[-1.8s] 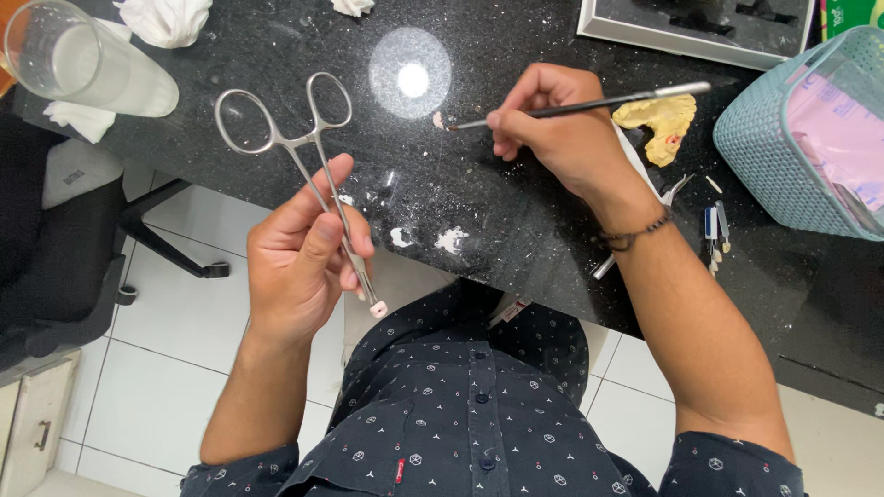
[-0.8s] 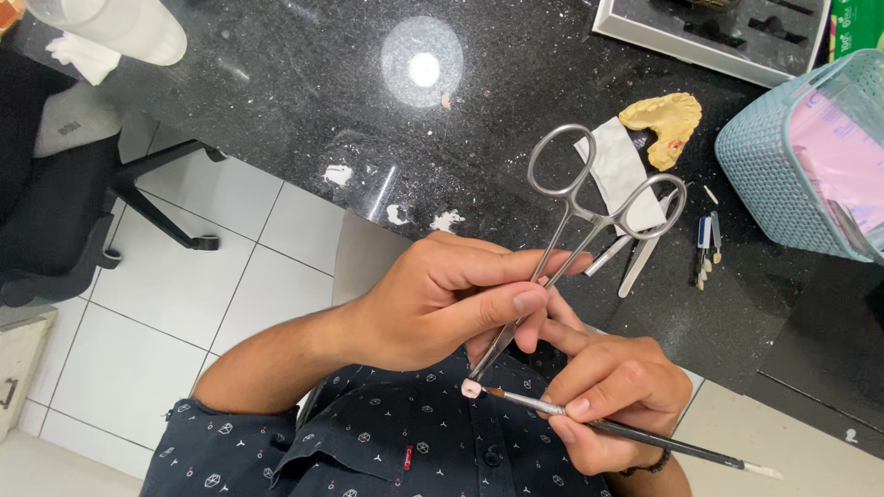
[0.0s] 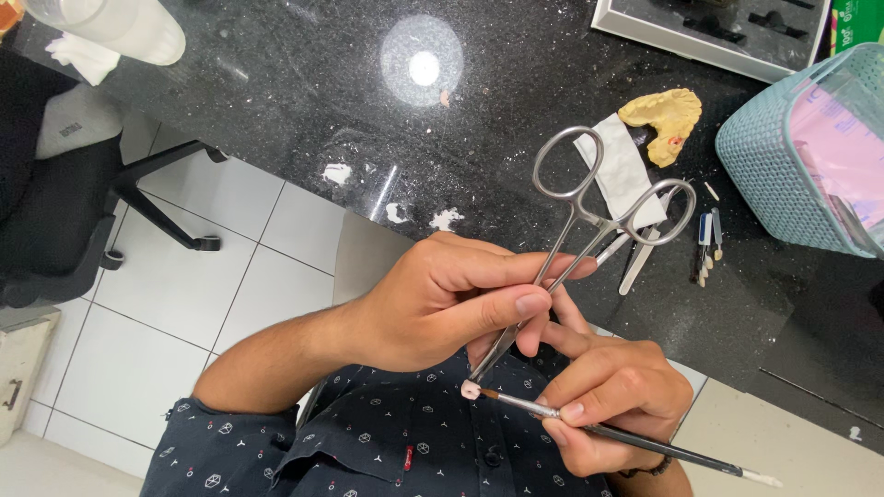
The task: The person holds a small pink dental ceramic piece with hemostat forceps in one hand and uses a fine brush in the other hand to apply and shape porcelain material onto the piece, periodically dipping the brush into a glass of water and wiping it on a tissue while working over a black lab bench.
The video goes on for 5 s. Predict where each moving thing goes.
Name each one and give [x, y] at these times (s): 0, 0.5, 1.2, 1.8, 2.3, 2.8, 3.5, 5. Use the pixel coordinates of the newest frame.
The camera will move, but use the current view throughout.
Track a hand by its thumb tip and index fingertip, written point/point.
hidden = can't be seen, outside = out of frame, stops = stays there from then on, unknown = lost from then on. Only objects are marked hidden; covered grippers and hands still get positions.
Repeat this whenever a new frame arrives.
steel hemostat forceps: [568, 261] [570, 264] [572, 268] [575, 273] [582, 282] [585, 285] stops
fine black-handled brush: [628, 436] [629, 441] [627, 444] [645, 442] [641, 438] stops
left hand: [534, 297]/[583, 267] [536, 303]/[585, 269] [536, 307]/[582, 276] [534, 310]/[584, 274] [549, 316]/[597, 278] [554, 319]/[599, 284] [552, 318]/[591, 289] [551, 321]/[592, 289]
right hand: [551, 416]/[574, 409] [553, 421]/[579, 414] [550, 427]/[577, 419] [569, 419]/[592, 408] [557, 417]/[582, 402] [551, 418]/[574, 406] stops

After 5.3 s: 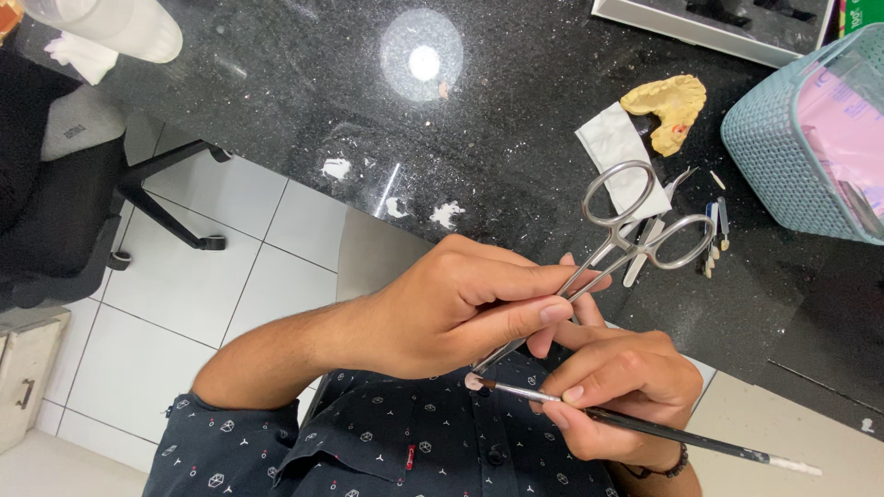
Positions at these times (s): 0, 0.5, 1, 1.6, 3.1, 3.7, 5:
left hand: [554, 309]/[594, 279] [553, 308]/[595, 277] [554, 309]/[600, 274] [556, 312]/[596, 280] [555, 294]/[594, 297] [552, 295]/[593, 302] [556, 292]/[595, 305]

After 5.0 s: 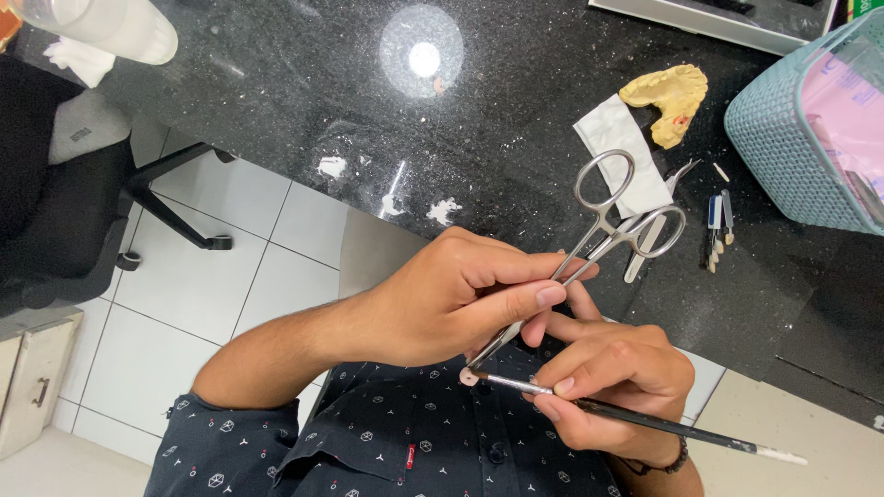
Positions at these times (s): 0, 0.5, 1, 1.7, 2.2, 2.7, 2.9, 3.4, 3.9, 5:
steel hemostat forceps: [577, 266] [545, 234] [419, 166] [454, 167] [579, 207] [594, 252] [605, 292] [567, 270] [537, 190] [550, 216]
fine black-handled brush: [638, 418] [671, 399] [742, 308] [797, 259] [709, 223] [710, 276] [760, 291] [780, 390] [700, 393] [600, 268]
small pink dental ceramic piece: [468, 376] [467, 360] [493, 297] [521, 298] [538, 316] [539, 363] [539, 385] [525, 374] [506, 331] [507, 261]
left hand: [554, 287]/[594, 300] [526, 255]/[565, 234] [445, 194]/[436, 117] [488, 202]/[476, 116] [566, 269]/[570, 248] [552, 284]/[566, 259] [576, 341]/[577, 331] [573, 332]/[565, 327] [552, 239]/[556, 228] [563, 249]/[573, 184]
right hand: [543, 398]/[573, 386] [603, 379]/[619, 378] [757, 280]/[677, 253] [765, 193]/[671, 181] [561, 224]/[634, 107] [571, 269]/[635, 163] [677, 335]/[633, 169] [781, 347]/[704, 297] [654, 347]/[661, 344] [583, 205]/[595, 184]

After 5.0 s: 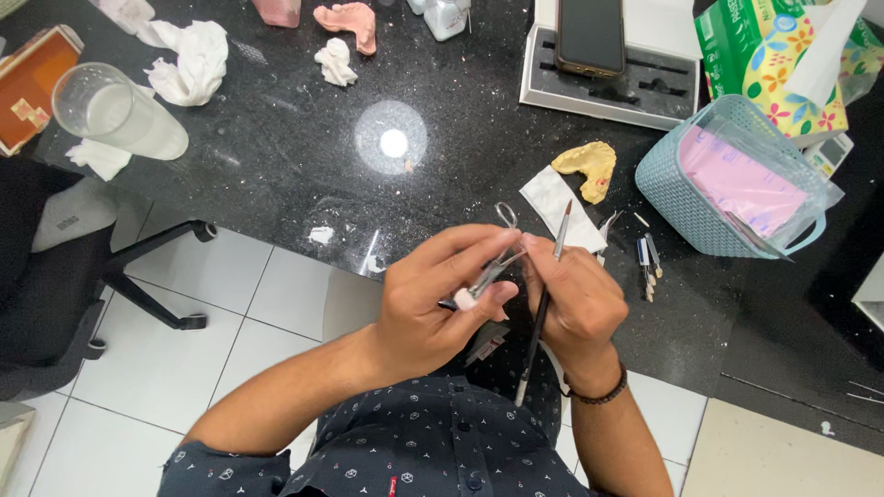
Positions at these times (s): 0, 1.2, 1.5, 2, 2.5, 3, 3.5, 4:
steel hemostat forceps: [497, 262] [332, 313] [365, 344] [440, 375] [413, 370] [383, 359] [424, 353] [409, 363]
fine black-handled brush: [544, 302] [618, 261] [600, 202] [584, 266] [336, 83] [175, 45] [609, 285] [659, 272]
small pink dental ceramic piece: [464, 298] [226, 320] [329, 294] [449, 343] [422, 339] [383, 329] [422, 310] [405, 308]
left hand: [507, 286]/[506, 236] [329, 326]/[338, 264] [361, 331]/[387, 298] [450, 366]/[475, 338] [425, 361]/[446, 329] [389, 350]/[406, 327] [428, 339]/[437, 353] [409, 347]/[438, 326]
right hand: [526, 253]/[530, 236] [617, 216]/[549, 199] [555, 150]/[554, 156] [552, 221]/[552, 217] [262, 90]/[264, 90] [84, 48]/[112, 42] [591, 268]/[593, 258] [616, 233]/[613, 226]

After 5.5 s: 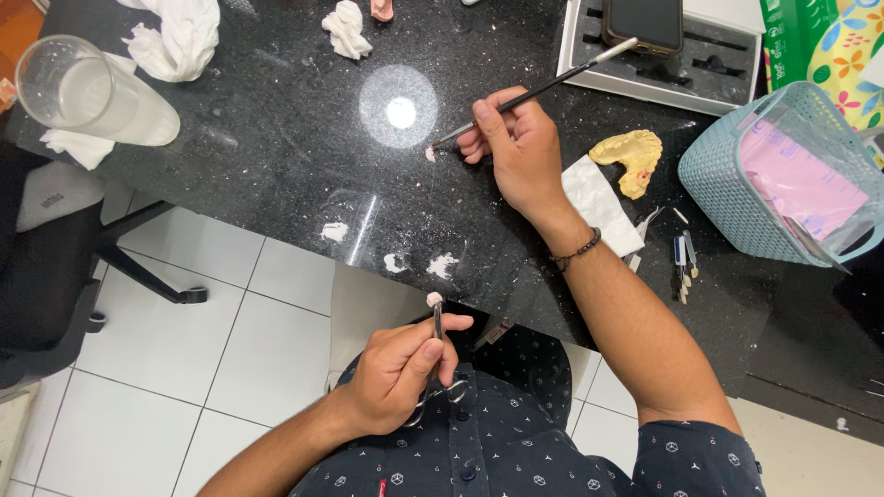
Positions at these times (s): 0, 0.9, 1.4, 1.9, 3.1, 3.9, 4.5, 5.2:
steel hemostat forceps: [437, 352] [499, 346] [508, 352] [507, 353] [504, 368] stops
fine black-handled brush: [533, 94] [620, 442] [619, 443] [618, 445] [611, 444] [597, 452] stops
small pink dental ceramic piece: [434, 300] [481, 377] [481, 380] [481, 382] [487, 369] [492, 372] stops
left hand: [435, 340]/[466, 320] [503, 369]/[503, 364] [507, 376]/[508, 366] stops
right hand: [480, 101]/[478, 108] [558, 414]/[580, 403] [556, 414]/[578, 407] [549, 412]/[574, 402] [567, 417]/[587, 404] [544, 418]/[577, 413] stops

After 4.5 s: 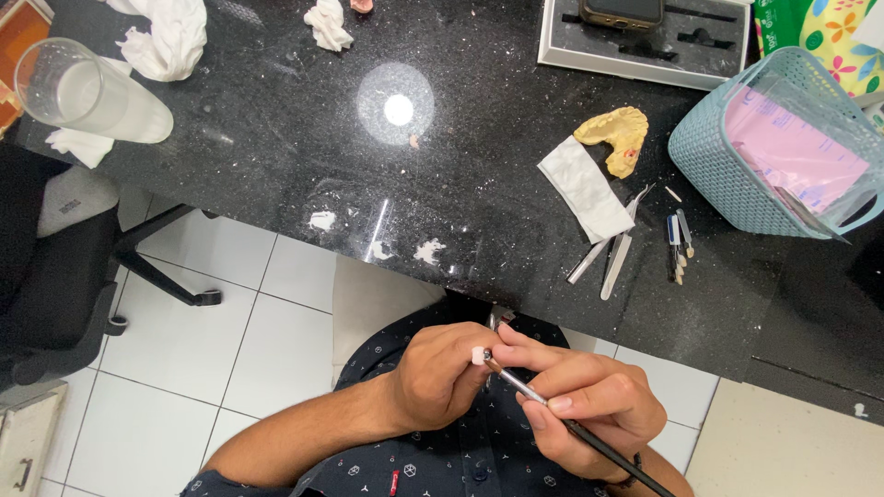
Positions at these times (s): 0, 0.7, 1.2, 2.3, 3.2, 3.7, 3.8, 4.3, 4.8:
steel hemostat forceps: [490, 348] [492, 348] [471, 364] [454, 351] [465, 346] [472, 352] [474, 353] [486, 373] [487, 373]
fine black-handled brush: [581, 432] [583, 432] [607, 290] [518, 93] [591, 391] [591, 405] [596, 408] [583, 406] [595, 384]
small pink dental ceramic piece: [478, 355] [479, 356] [451, 343] [435, 330] [448, 341] [460, 347] [463, 347] [464, 320] [468, 319]
left hand: [500, 358]/[497, 346] [497, 359]/[497, 346] [477, 351]/[484, 345] [461, 337]/[467, 331] [473, 347]/[473, 338] [483, 355]/[484, 342] [484, 357]/[482, 348] [486, 355]/[490, 361] [487, 353]/[497, 355]
right hand: [530, 399]/[558, 393] [534, 402]/[560, 395] [536, 254]/[547, 248] [433, 98]/[438, 107] [524, 376]/[547, 364] [524, 375]/[543, 368] [526, 376]/[546, 369] [526, 365]/[542, 354] [532, 350]/[549, 344]

